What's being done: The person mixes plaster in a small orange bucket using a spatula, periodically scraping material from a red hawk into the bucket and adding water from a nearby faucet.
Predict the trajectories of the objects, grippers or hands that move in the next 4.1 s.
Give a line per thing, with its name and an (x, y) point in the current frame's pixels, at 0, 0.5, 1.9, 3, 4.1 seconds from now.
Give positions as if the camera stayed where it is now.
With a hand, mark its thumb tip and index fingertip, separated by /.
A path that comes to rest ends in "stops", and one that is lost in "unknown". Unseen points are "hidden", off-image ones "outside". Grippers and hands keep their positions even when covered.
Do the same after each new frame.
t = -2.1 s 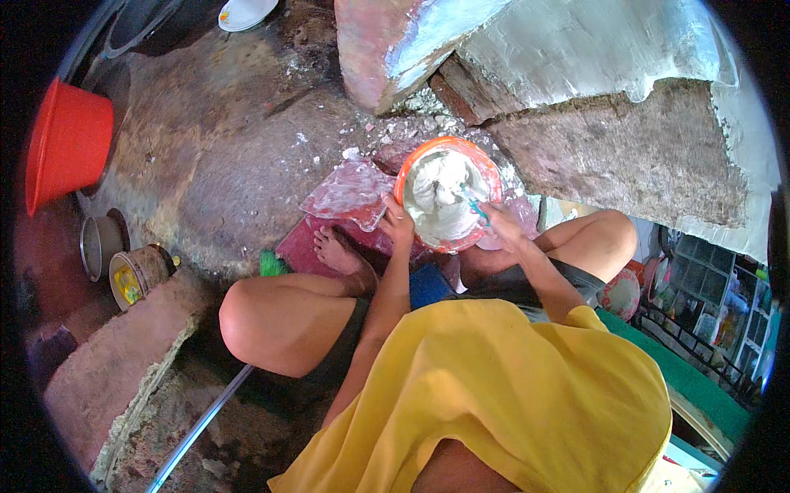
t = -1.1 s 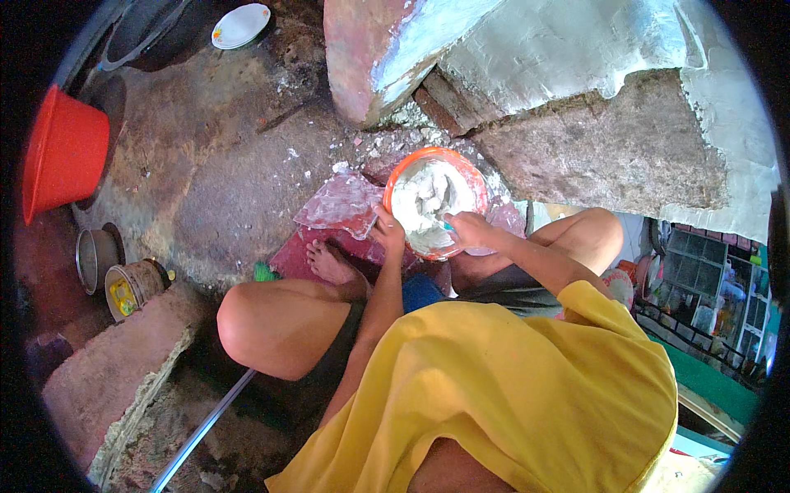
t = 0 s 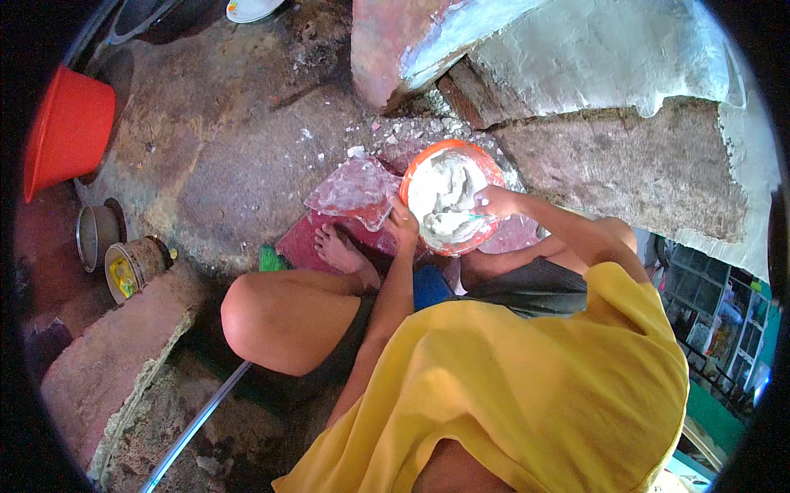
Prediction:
spatula with teal handle: (473, 212) hidden hidden (469, 178) (466, 212)
right hand: (476, 212)/(479, 209) (443, 193)/(438, 186) (468, 212)/(464, 203) (479, 177)/(484, 177) (473, 211)/(468, 215)

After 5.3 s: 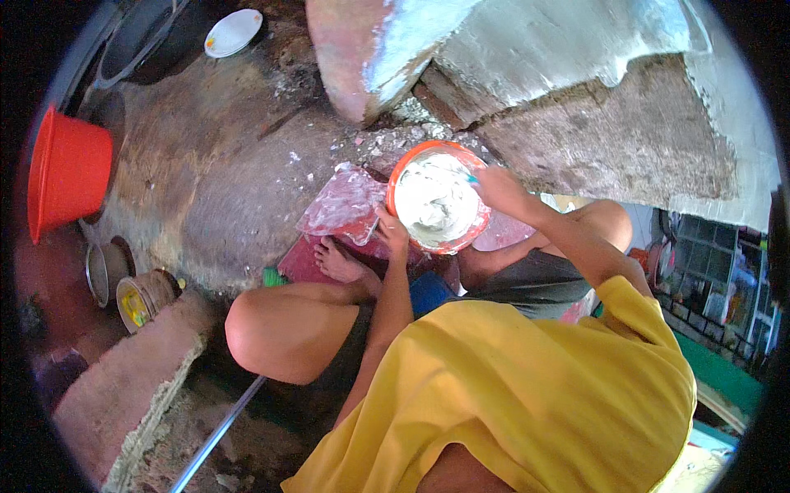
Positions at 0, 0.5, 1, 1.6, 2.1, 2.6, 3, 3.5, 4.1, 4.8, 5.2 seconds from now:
spatula with teal handle: (469, 179) hidden hidden hidden hidden hidden (465, 193) hidden hidden (466, 227) (448, 233)
red plaster-smeared hawk: (344, 203) (343, 202) (345, 206) (345, 213) (346, 207) (354, 199) (363, 195) (361, 193) (368, 198) (383, 203) (371, 200)
left hand: (384, 206)/(379, 205) (371, 205)/(388, 196) (363, 207)/(377, 193) (358, 209)/(383, 194) (359, 206)/(380, 192) (360, 204)/(381, 189) (368, 201)/(393, 186) (367, 202)/(386, 188) (377, 202)/(394, 189) (386, 207)/(403, 194) (373, 208)/(395, 197)
right hand: (476, 186)/(482, 186) (443, 206)/(436, 197) (451, 164)/(451, 158) (425, 215)/(425, 212) (430, 221)/(432, 218) (429, 206)/(431, 204) (483, 198)/(481, 192) (436, 198)/(436, 197) (467, 175)/(462, 170) (466, 227)/(467, 223) (449, 230)/(447, 231)

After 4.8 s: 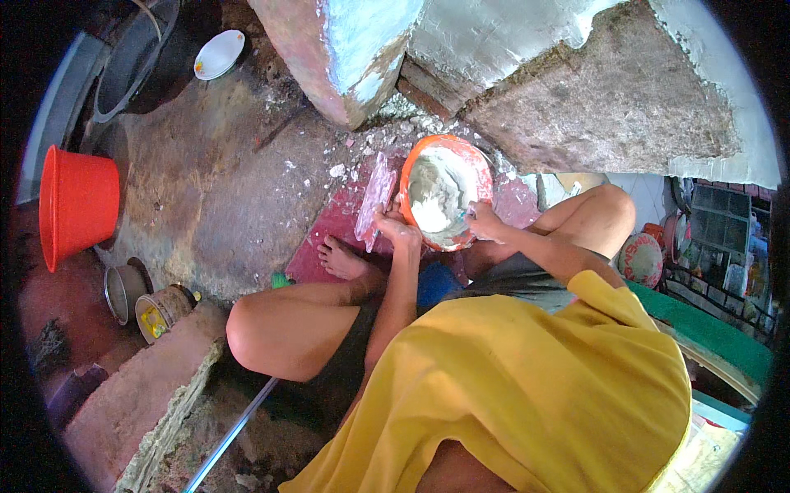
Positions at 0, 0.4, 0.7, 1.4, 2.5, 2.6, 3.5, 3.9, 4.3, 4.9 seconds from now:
small orange plaster bucket: (446, 192) (443, 192) (431, 189) (428, 187) (431, 191) stops
spatula with teal handle: (465, 216) (445, 223) (432, 220) hidden (445, 188) (447, 191) (446, 200) (435, 209) (451, 192) (438, 212)
red plaster-smeared hawk: (375, 200) (365, 198) (353, 207) stops
left hand: (379, 203)/(395, 188) (368, 206)/(389, 193) (356, 214)/(369, 202) (359, 212)/(372, 195) (366, 214)/(380, 207) (367, 213)/(381, 205) (359, 216)/(370, 202) stops
right hand: (465, 216)/(466, 212) (446, 220)/(444, 221) (439, 219)/(438, 222) (453, 181)/(450, 171) (448, 195)/(449, 188) (448, 197)/(449, 190) (452, 206)/(457, 198) (438, 209)/(450, 212) (466, 196)/(466, 188) (439, 213)/(445, 216)

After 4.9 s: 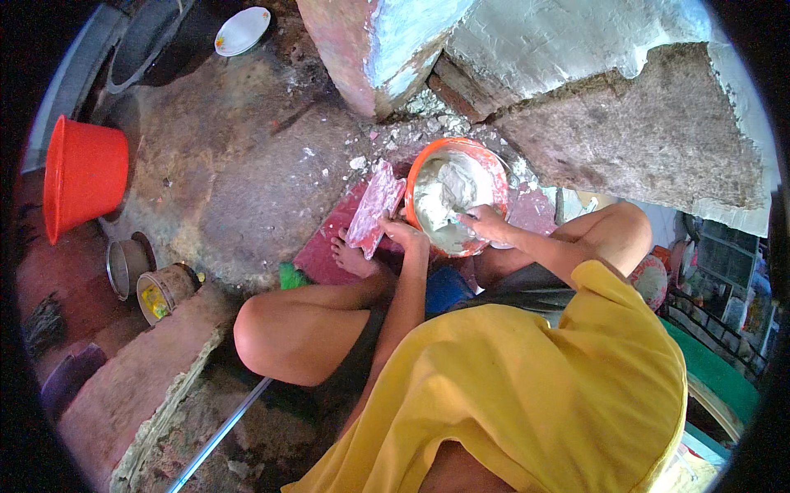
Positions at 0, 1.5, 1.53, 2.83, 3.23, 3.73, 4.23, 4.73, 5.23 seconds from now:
spatula with teal handle: (457, 217) (457, 208) (459, 206) hidden hidden hidden hidden hidden (473, 199)
red plaster-smeared hawk: (375, 207) (367, 207) (368, 207) (359, 207) (359, 207) (355, 209) (361, 208) stops
left hand: (381, 214)/(392, 202) (376, 210)/(386, 192) (376, 209)/(386, 190) (368, 209)/(378, 192) (369, 209)/(380, 195) (364, 212)/(377, 197) (371, 213)/(387, 202) stops
right hand: (459, 219)/(463, 222) (459, 203)/(463, 207) (460, 201)/(464, 205) (461, 198)/(453, 192) (477, 189)/(467, 186) (437, 196)/(437, 194) (448, 204)/(440, 199) (475, 195)/(467, 190) (478, 209)/(477, 202)

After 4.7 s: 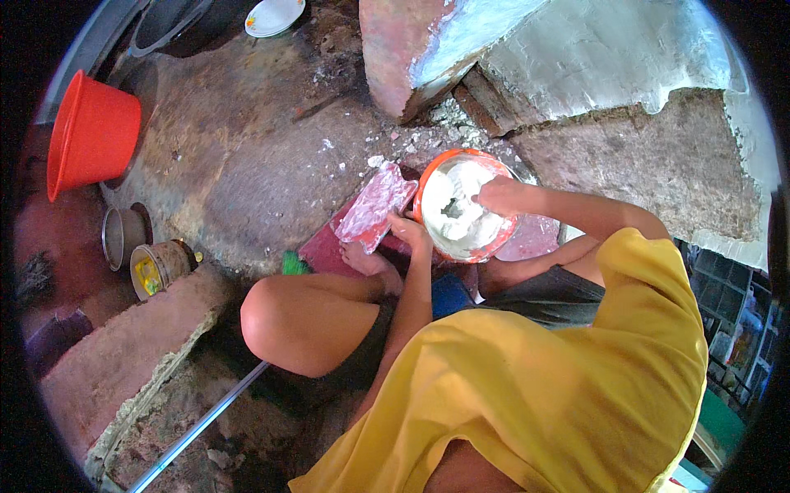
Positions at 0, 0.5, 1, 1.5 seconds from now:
spatula with teal handle: hidden (485, 209) (459, 226) (481, 214)
right hand: (489, 205)/(482, 200) (488, 220)/(488, 213) (467, 227)/(464, 230) (489, 215)/(487, 215)

